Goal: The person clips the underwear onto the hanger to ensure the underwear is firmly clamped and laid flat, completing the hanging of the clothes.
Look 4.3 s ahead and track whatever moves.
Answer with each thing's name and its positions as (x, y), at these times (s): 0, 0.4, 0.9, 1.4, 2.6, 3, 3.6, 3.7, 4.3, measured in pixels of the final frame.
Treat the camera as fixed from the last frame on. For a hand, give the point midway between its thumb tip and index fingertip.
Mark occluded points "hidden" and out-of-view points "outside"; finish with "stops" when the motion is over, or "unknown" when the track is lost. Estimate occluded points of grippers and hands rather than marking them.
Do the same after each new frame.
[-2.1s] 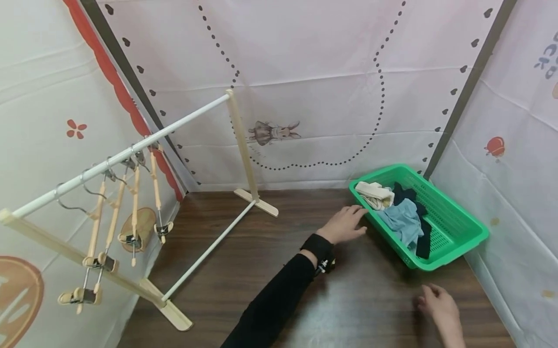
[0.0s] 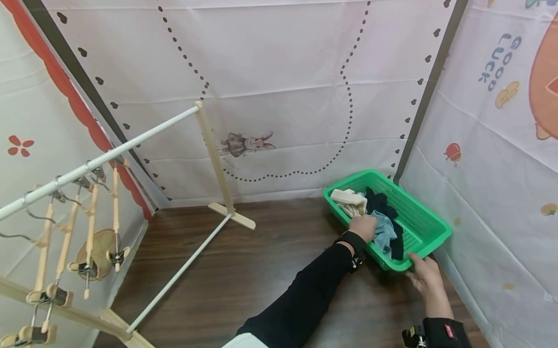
light blue underwear: (384, 231) (384, 231) (380, 230) (371, 222) (288, 271) (289, 275) stops
left hand: (360, 229) (357, 228) (354, 228) (351, 207) (267, 254) (245, 277) (262, 279) (261, 281) (262, 289)

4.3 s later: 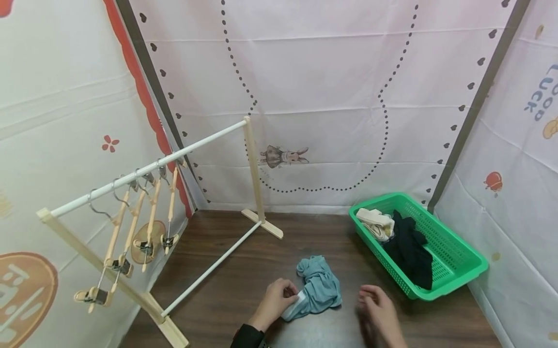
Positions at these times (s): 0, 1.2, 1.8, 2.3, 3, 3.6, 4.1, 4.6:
light blue underwear: (316, 287) (307, 282) (279, 253) (284, 274) (290, 297) (289, 264) (281, 253) (275, 239)
left hand: (286, 294) (271, 278) (249, 210) unknown
right hand: (351, 291) (305, 291) (307, 258) (321, 309) (295, 274) (304, 234) (304, 217) (317, 213)

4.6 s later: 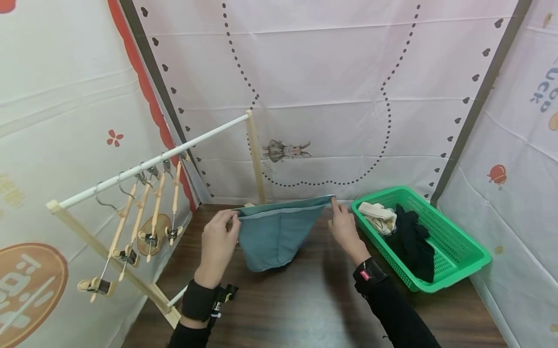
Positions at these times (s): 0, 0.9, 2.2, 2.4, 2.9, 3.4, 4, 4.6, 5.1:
light blue underwear: (277, 233) (286, 284) (283, 240) (271, 233) (273, 264) (295, 257) (298, 261) (288, 260) (288, 260)
left hand: (228, 214) (264, 258) (223, 208) (216, 188) (277, 191) (279, 252) (277, 262) (237, 260) (136, 278)
right hand: (319, 207) (280, 264) (326, 234) (315, 252) (278, 298) (301, 287) (297, 298) stops

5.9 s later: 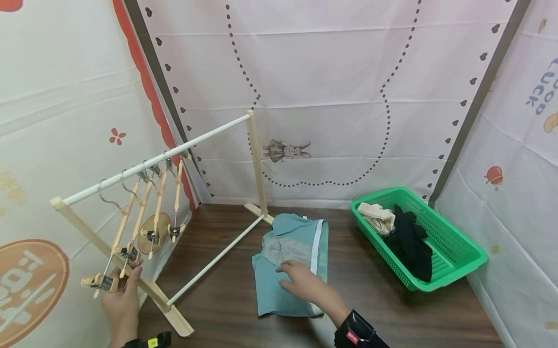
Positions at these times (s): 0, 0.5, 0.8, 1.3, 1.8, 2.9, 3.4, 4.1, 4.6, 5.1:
wooden clip hanger: (178, 191) (178, 191) (178, 191) (177, 190) (179, 187) (282, 239) (340, 261) stops
left hand: (128, 261) (127, 263) (128, 263) (127, 262) (125, 263) (128, 263) (130, 264) (130, 262) (136, 273) unknown
right hand: (267, 276) (218, 231) (192, 199) (165, 199) (167, 196) (272, 245) (326, 271) (329, 268) (329, 267) (334, 286)

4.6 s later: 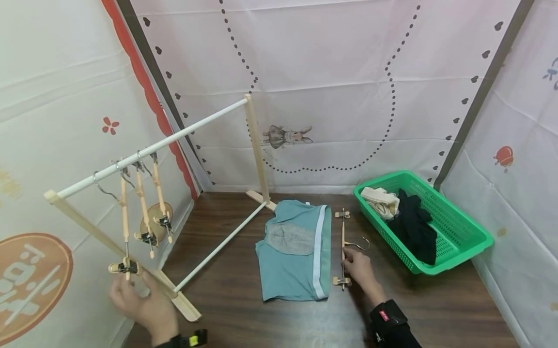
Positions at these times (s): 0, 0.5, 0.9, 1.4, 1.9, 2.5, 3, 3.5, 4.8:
right hand: (332, 254) (338, 273) (338, 278) (337, 270) (330, 271) stops

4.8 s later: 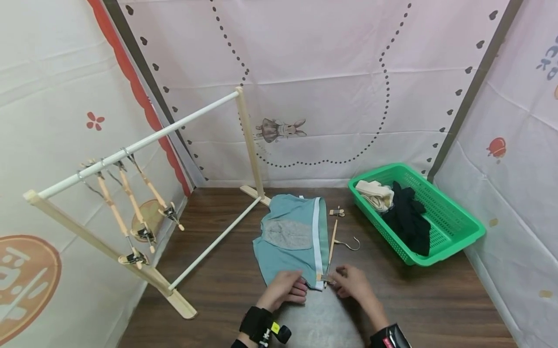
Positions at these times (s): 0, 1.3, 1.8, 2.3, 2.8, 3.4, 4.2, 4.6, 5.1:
light blue underwear: (293, 243) (295, 246) (298, 250) (300, 251) (300, 253) (301, 254) (294, 250) (293, 248) (293, 246)
left hand: (293, 274) (281, 227) (291, 210) (297, 210) (300, 204) (305, 212) (300, 191) (297, 186) (301, 182)
right hand: (322, 268) (328, 214) (332, 206) (330, 199) (324, 198) (323, 197) stops

